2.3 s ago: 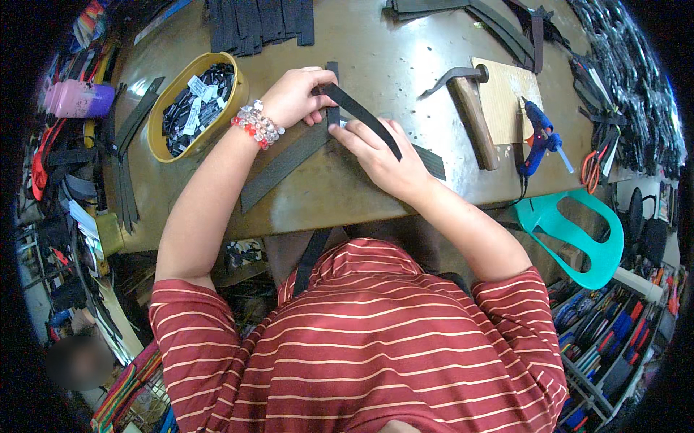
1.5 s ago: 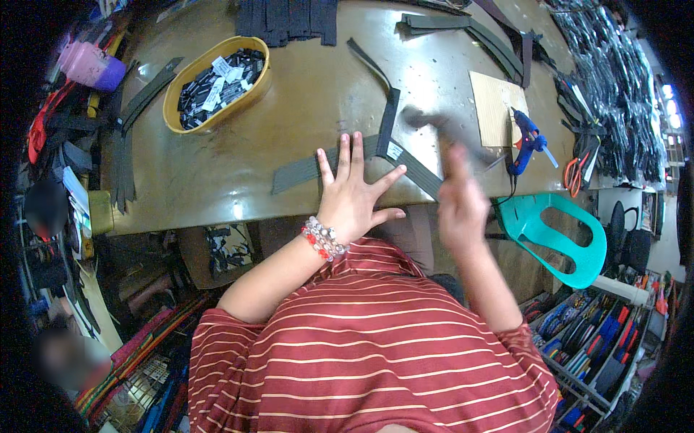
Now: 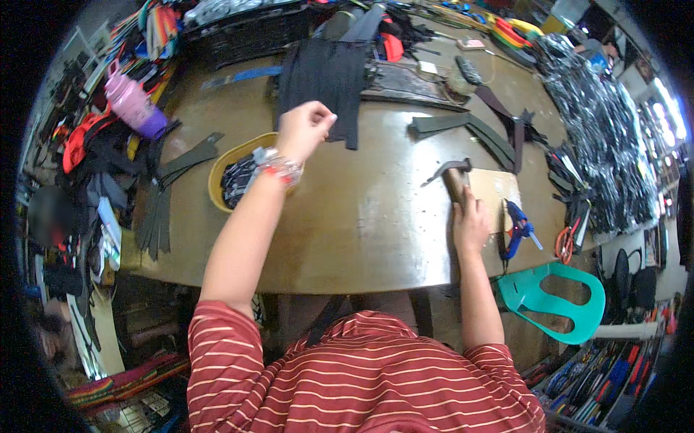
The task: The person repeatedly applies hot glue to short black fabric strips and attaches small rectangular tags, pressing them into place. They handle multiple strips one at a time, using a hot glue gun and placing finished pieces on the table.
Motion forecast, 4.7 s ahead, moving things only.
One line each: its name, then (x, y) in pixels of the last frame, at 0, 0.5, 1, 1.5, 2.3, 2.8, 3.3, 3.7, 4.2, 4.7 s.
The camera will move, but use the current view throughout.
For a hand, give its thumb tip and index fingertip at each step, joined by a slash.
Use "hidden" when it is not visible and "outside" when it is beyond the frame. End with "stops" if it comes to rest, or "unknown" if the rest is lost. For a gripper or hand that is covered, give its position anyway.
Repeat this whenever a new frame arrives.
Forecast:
wooden-handled hammer: (455, 186) (456, 172) (456, 183) stops
blue hot glue gun: (518, 225) (518, 225) (518, 225) (518, 225) (518, 225) (518, 225) (518, 225) (533, 203) (407, 216) (458, 183)
black fabric strip: (352, 114) (352, 114) (359, 136) (363, 150) (370, 192) (362, 207) (364, 211) stops
left hand: (332, 118)/(327, 123) (348, 118)/(346, 128) (360, 162)/(359, 174) (364, 173)/(361, 185) (386, 201)/(396, 221) (372, 122)/(366, 104) (367, 236)/(365, 191) (367, 236)/(362, 193) (372, 237)/(359, 177) (367, 237)/(358, 176)
right hand: (458, 205)/(467, 186) (450, 185)/(457, 168) (370, 177)/(374, 171) (374, 199)/(371, 193) (397, 259)/(393, 252) (367, 290)/(364, 281) (374, 293)/(378, 285) (521, 211)/(529, 213) (401, 232)/(413, 217) (452, 200)/(462, 197)

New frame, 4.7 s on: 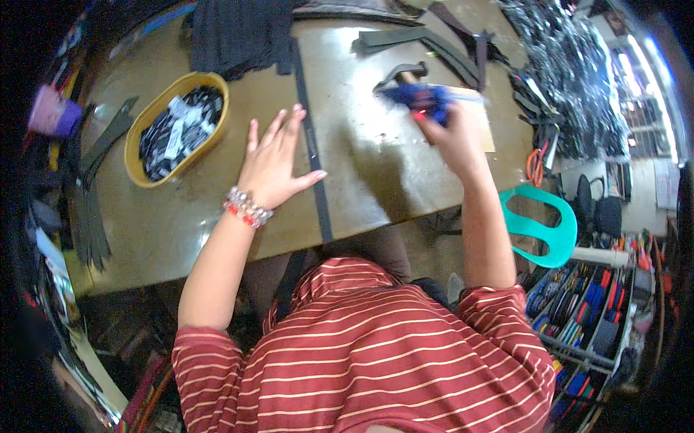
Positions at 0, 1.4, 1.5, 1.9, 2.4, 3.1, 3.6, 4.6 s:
blue hot glue gun: (423, 100) (495, 142) (495, 142) (495, 142) (501, 119) (364, 142) (470, 103) (487, 138)
olive V-shaped strap: (425, 36) (318, 134) (314, 139) (315, 144) stops
left hand: (319, 174)/(298, 104) (300, 144)/(290, 145) (294, 147)/(284, 150) (295, 159)/(301, 139) (296, 168)/(311, 149) (303, 155)/(301, 130) (307, 162)/(304, 140) (230, 138)/(238, 120)
right hand: (415, 119)/(425, 116) (335, 136)/(339, 127) (326, 139)/(326, 128) (329, 155)/(325, 142) (491, 127)/(497, 133) (358, 157)/(372, 140) (458, 109)/(459, 106) (382, 169)/(380, 159)

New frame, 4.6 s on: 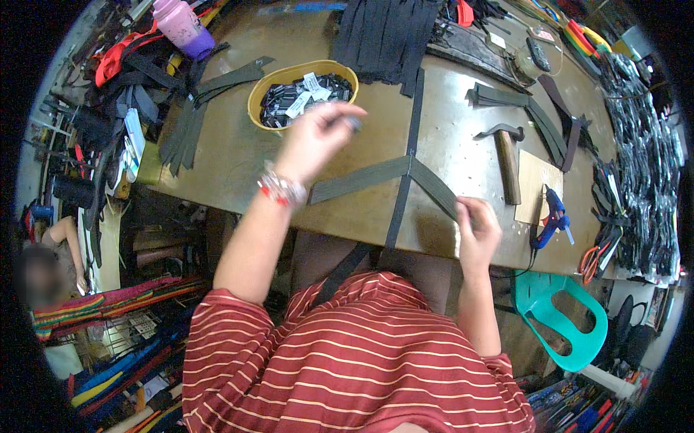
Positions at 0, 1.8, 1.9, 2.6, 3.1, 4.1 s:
wooden-handled hammer: (507, 162) (507, 162) (507, 162) (507, 162) (507, 162) (456, 187)
black fabric strip: (411, 157) (408, 168) (408, 169) (409, 148) (414, 137) (452, 145)
olive V-shaped strap: (410, 166) (406, 166) (406, 166) (406, 166) (406, 166) (431, 195)
small black tag: (351, 123) (369, 151) stops
small black-and-white tag: hidden (416, 169) (416, 169) (410, 169) (419, 178) (440, 198)
left hand: (348, 125)/(359, 115) (385, 234)/(398, 216) (384, 228)/(399, 214) (410, 147)/(400, 142) (413, 144)/(407, 132) (432, 256)/(445, 217)
right hand: (458, 206)/(459, 197) (430, 183)/(428, 167) (429, 191)/(421, 173) (418, 196)/(414, 179) (407, 185)/(404, 166) (461, 207)/(469, 175)

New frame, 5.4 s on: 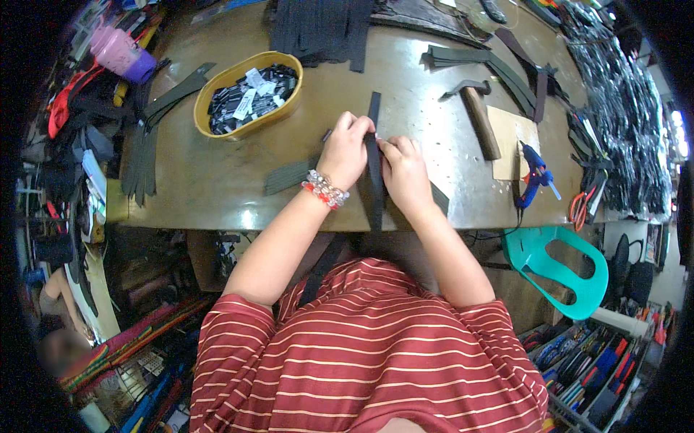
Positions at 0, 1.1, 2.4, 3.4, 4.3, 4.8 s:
blue hot glue gun: (536, 171) (536, 171) (536, 171) (536, 171) (421, 155) (412, 138)
black fabric strip: (374, 160) (384, 133) stops
folded black-and-white label: hidden hidden (361, 152) (391, 180) (344, 138) (346, 141)
left hand: (360, 135)/(370, 130) (249, 97)/(242, 97) (344, 131)/(361, 135) (382, 190)/(387, 172) (334, 141)/(337, 138) (333, 144)/(337, 140)
right hand: (387, 156)/(381, 139) (383, 157)/(378, 139) (384, 161)/(382, 151) (398, 191)/(396, 180) (414, 172)/(428, 154) (410, 153)/(425, 137)

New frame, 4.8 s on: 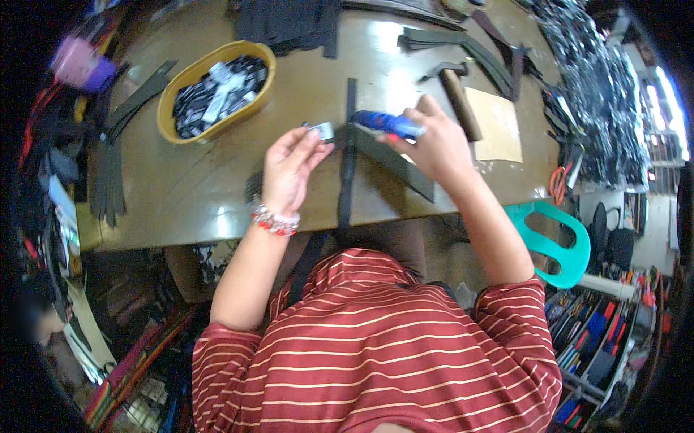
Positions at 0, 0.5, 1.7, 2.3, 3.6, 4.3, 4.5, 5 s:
wooden-handled hammer: (459, 100) (459, 100) (459, 100) (459, 100) (394, 176) (453, 105) (458, 104) (452, 106)
blue hot glue gun: (393, 124) (521, 154) stops
black fabric strip: (349, 157) (349, 157) (349, 157) (373, 165) (370, 111) (375, 150) hidden hidden
olive V-shaped strap: (351, 134) (351, 134) (351, 134) (354, 135) (358, 168) (350, 214) (255, 71) (110, 125)
folded black-and-white label: (323, 132) (372, 164) (345, 135) (351, 135) (353, 167) hidden hidden hidden
left hand: (309, 137)/(313, 131) (361, 166)/(364, 160) (327, 152)/(340, 140) (332, 159)/(344, 143) (370, 235)/(377, 181) (377, 230)/(389, 217) (223, 88)/(230, 102) (239, 45)/(237, 41)
right hand: (391, 139)/(405, 122) (486, 167)/(518, 168) (367, 164)/(345, 152) (364, 162)/(361, 146) (401, 214)/(399, 177) (447, 121)/(455, 92) (458, 123)/(464, 96) (453, 128)/(460, 101)

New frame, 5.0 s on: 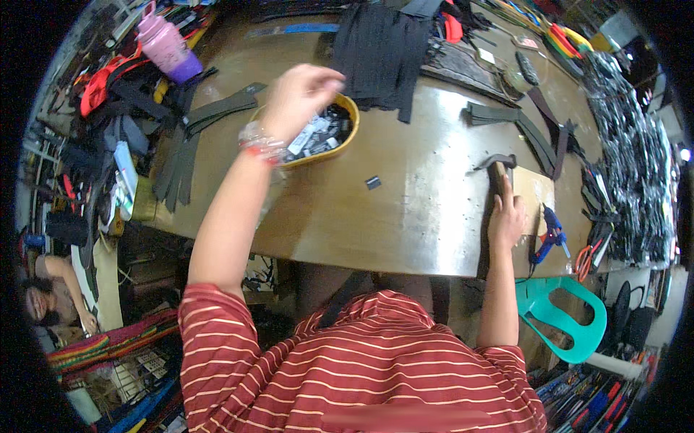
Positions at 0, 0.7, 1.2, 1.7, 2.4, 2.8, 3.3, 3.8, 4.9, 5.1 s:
blue hot glue gun: (552, 233) (552, 233) (552, 233) (552, 233) (463, 205) (446, 183) (552, 225) hidden (553, 225) (553, 225)
black fabric strip: (407, 92) (437, 153) (409, 171) (406, 188) stops
olive V-shaped strap: hidden hidden (519, 117) (519, 117) (519, 117) (519, 117) (519, 117) (519, 118) (419, 189) (414, 193)
left hand: (328, 92)/(327, 86) (437, 162)/(443, 169) (416, 78)/(403, 65) (403, 218)/(411, 174) (412, 219)/(413, 160) (411, 220)/(411, 155) (404, 222)/(404, 155) (401, 196)/(393, 138) (399, 198)/(411, 187) (395, 203)/(408, 187)
right hand: (497, 200)/(506, 177) (430, 221)/(429, 205) (397, 270)/(396, 259) (461, 252)/(482, 246) (454, 219)/(463, 204) (430, 196)/(454, 187) (536, 233)/(552, 238) (519, 123)/(527, 122) (424, 199)/(425, 188) (544, 230)/(556, 249)

